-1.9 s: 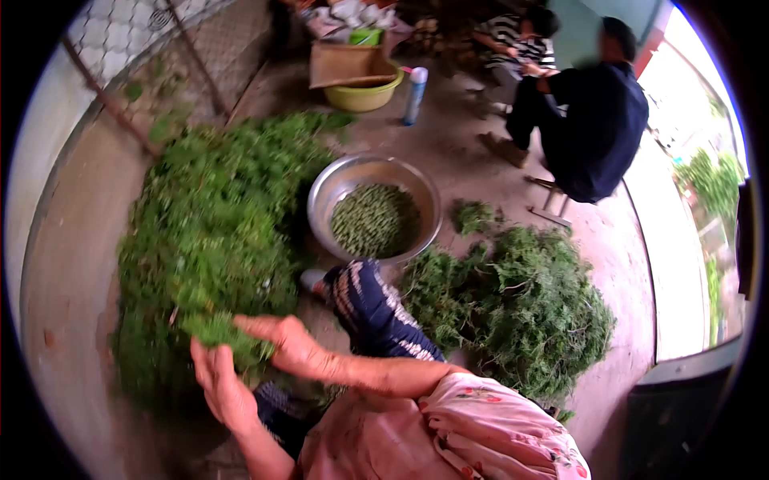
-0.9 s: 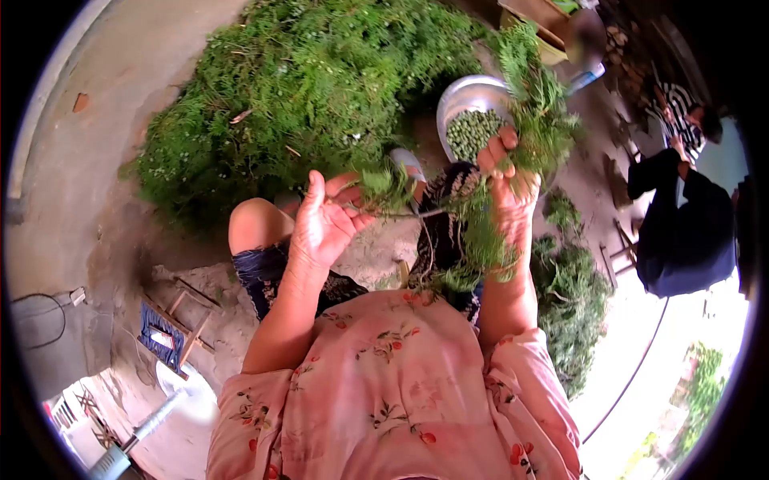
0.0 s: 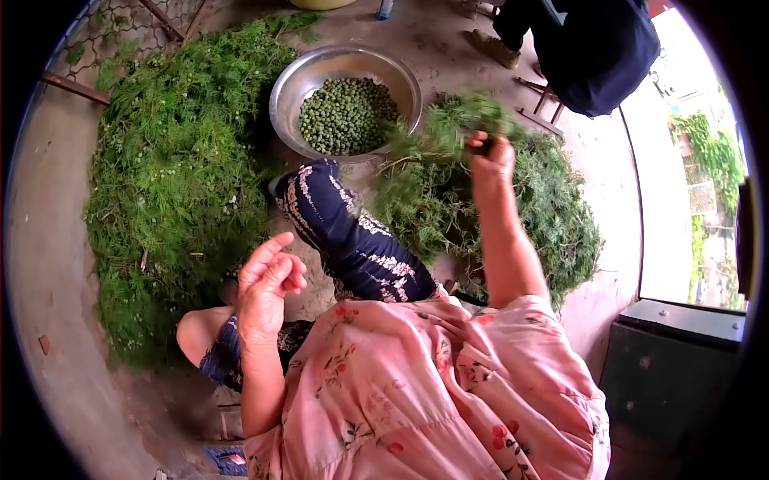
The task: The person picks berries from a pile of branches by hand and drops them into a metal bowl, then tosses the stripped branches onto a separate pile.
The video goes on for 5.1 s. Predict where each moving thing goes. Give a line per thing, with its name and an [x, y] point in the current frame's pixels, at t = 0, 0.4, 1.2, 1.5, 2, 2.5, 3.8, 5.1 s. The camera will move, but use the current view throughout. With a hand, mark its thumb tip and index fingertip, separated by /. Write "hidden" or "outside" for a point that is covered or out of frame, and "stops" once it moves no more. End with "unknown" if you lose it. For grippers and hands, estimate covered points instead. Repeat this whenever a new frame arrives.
long forked cypress branch: [447, 150] [530, 195] hidden hidden hidden hidden hidden hidden
cypress sprig with yellow-green berries: hidden hidden hidden hidden hidden hidden [237, 254] [172, 255]
left hand: [286, 256]/[289, 237] [207, 257]/[210, 247] [131, 272]/[134, 268] [127, 294]/[129, 286] [130, 304]/[133, 293] [128, 312]/[131, 300] unknown
right hand: [494, 132]/[491, 128] [580, 204]/[570, 198] [236, 173]/[236, 174] [285, 249]/[280, 247] [282, 252]/[279, 246] [260, 282]/[258, 283] [238, 264]/[239, 263] [175, 246]/[178, 243]

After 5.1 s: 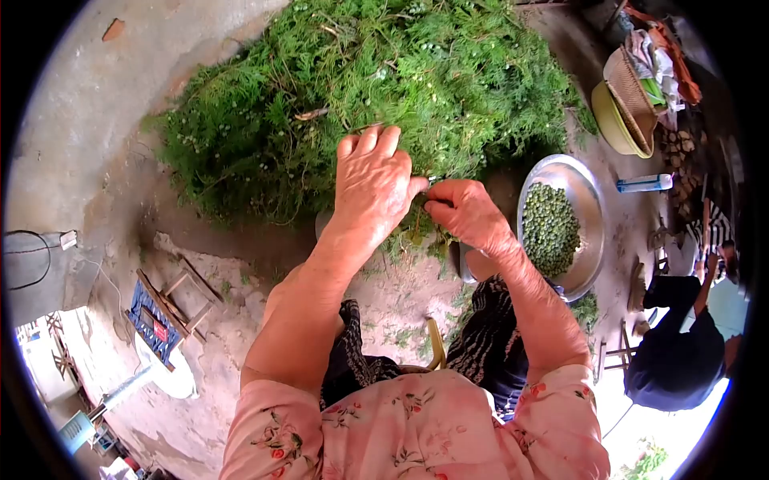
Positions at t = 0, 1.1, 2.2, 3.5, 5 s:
cypress sprig with yellow-green berries: [421, 210] [436, 208] [455, 193] [442, 173] [454, 148]
left hand: [419, 180]/[403, 158] [405, 164]/[405, 145] [440, 160]/[428, 155] [450, 166]/[449, 165] [367, 110]/[377, 121]
right hand: [431, 206]/[432, 204] [457, 170]/[450, 163] [450, 159]/[444, 162] [464, 148]/[451, 143] [458, 146]/[460, 165]

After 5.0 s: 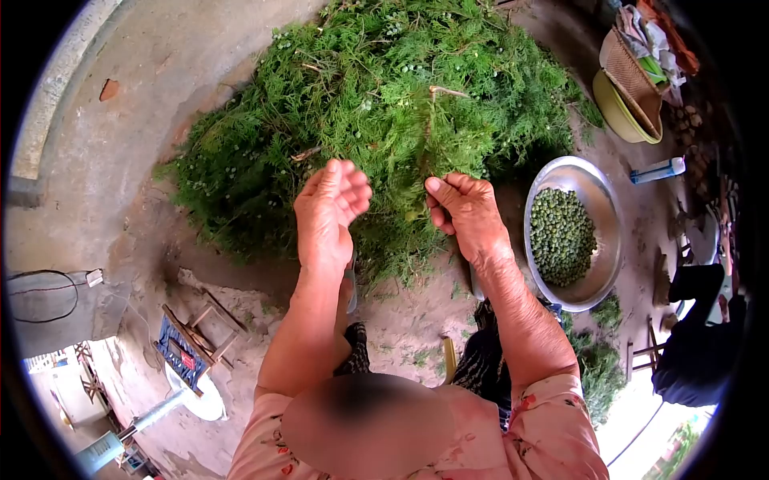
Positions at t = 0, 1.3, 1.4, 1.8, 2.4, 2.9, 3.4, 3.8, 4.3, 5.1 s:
cypress sprig with yellow-green berries: [423, 186] [394, 181] [389, 183] [389, 193] [390, 192] [400, 200] [386, 192] [390, 197] [392, 204] [399, 205]
left hand: [332, 162]/[349, 167] [377, 181]/[364, 170] [372, 175]/[359, 169] [388, 190]/[376, 166] [406, 202]/[386, 171] [407, 210]/[405, 194] [374, 185]/[382, 175] [391, 190]/[393, 179] [400, 193]/[402, 185] [409, 204]/[413, 196]
right hand: [428, 182]/[431, 202] [440, 175]/[434, 169] [441, 177]/[435, 174] [423, 190]/[420, 188] [423, 191]/[426, 183] [403, 201]/[412, 199] [458, 168]/[450, 175] [416, 199]/[426, 169] [416, 198]/[415, 180] [421, 195]/[417, 184]

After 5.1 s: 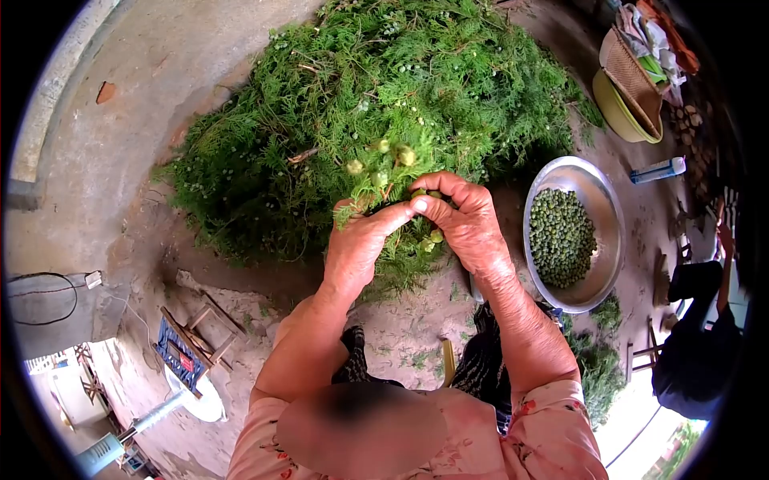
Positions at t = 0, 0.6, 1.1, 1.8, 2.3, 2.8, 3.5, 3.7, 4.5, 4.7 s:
cypress sprig with yellow-green berries: [394, 210] [380, 203] [389, 213] [394, 210] [396, 213] [392, 218] [409, 209] [412, 212] stops
left hand: [404, 208]/[408, 200] [379, 182]/[380, 175] [399, 198]/[398, 187] [414, 213]/[414, 202] [417, 214]/[414, 203] [413, 206]/[410, 198] [400, 182]/[395, 171] [409, 188]/[406, 175] [423, 199]/[424, 192] [425, 207]/[426, 199]
right hand: [416, 200]/[413, 188] [460, 174]/[448, 173] [424, 201]/[420, 188] [436, 183]/[429, 193] [430, 188]/[424, 194] [428, 194]/[422, 191] [618, 221]/[611, 214] [599, 220]/[609, 227] [453, 202]/[452, 186] [428, 206]/[433, 180]

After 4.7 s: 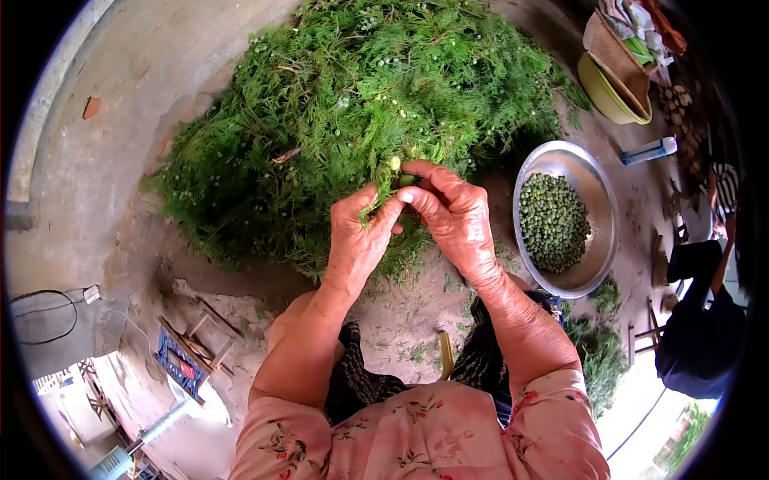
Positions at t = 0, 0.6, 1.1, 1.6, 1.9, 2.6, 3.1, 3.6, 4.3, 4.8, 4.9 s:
cypress sprig with yellow-green berries: [394, 206] [388, 218] [390, 216] [393, 224] [389, 221] [397, 229] [395, 230] [403, 235] [402, 236] [383, 225] [385, 224]
left hand: [403, 197]/[404, 189] [399, 200]/[401, 194] [403, 200]/[396, 186] [406, 206]/[403, 207] [388, 187]/[390, 188] [405, 203]/[403, 202] [397, 202]/[371, 194] [412, 207]/[411, 204] [410, 206]/[385, 194] [383, 191]/[362, 189] [387, 188]/[381, 190]
right hand: [404, 196]/[408, 169] [423, 180]/[411, 181] [412, 190]/[413, 171] [421, 181]/[408, 186] [472, 153]/[451, 160] [424, 177]/[416, 181] [479, 144]/[462, 154] [432, 182]/[423, 191] [426, 183]/[429, 182] [478, 151]/[473, 144] [461, 165]/[456, 152]

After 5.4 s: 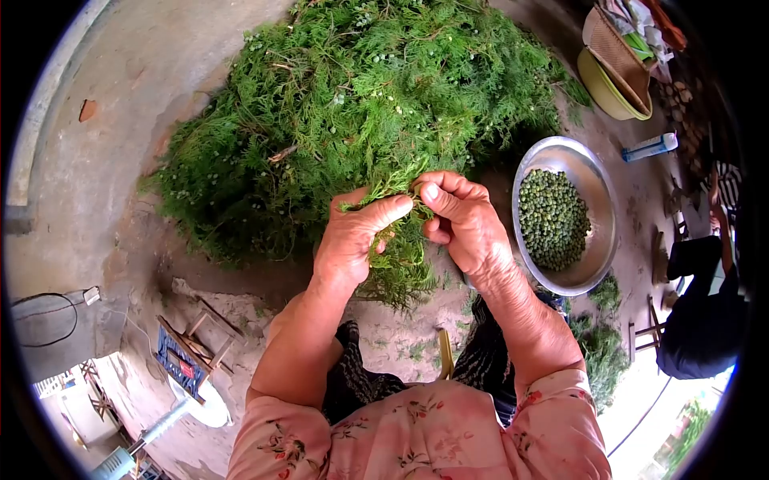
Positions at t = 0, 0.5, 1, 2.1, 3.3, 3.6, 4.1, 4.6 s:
cypress sprig with yellow-green berries: [394, 234] [374, 207] [378, 203] [474, 160] hidden hidden hidden hidden
left hand: [402, 197]/[392, 193] [326, 159]/[351, 159] [313, 161]/[339, 148] [297, 167]/[297, 162] [285, 172]/[289, 166] [292, 173]/[295, 166] [249, 179]/[256, 173] [244, 182]/[248, 176]
right hand: [423, 181]/[415, 186] [575, 194]/[578, 189] [552, 178]/[557, 164] [514, 186]/[498, 192] [436, 219]/[431, 215] [407, 233]/[402, 223] [372, 236]/[364, 228] [383, 230]/[376, 225]

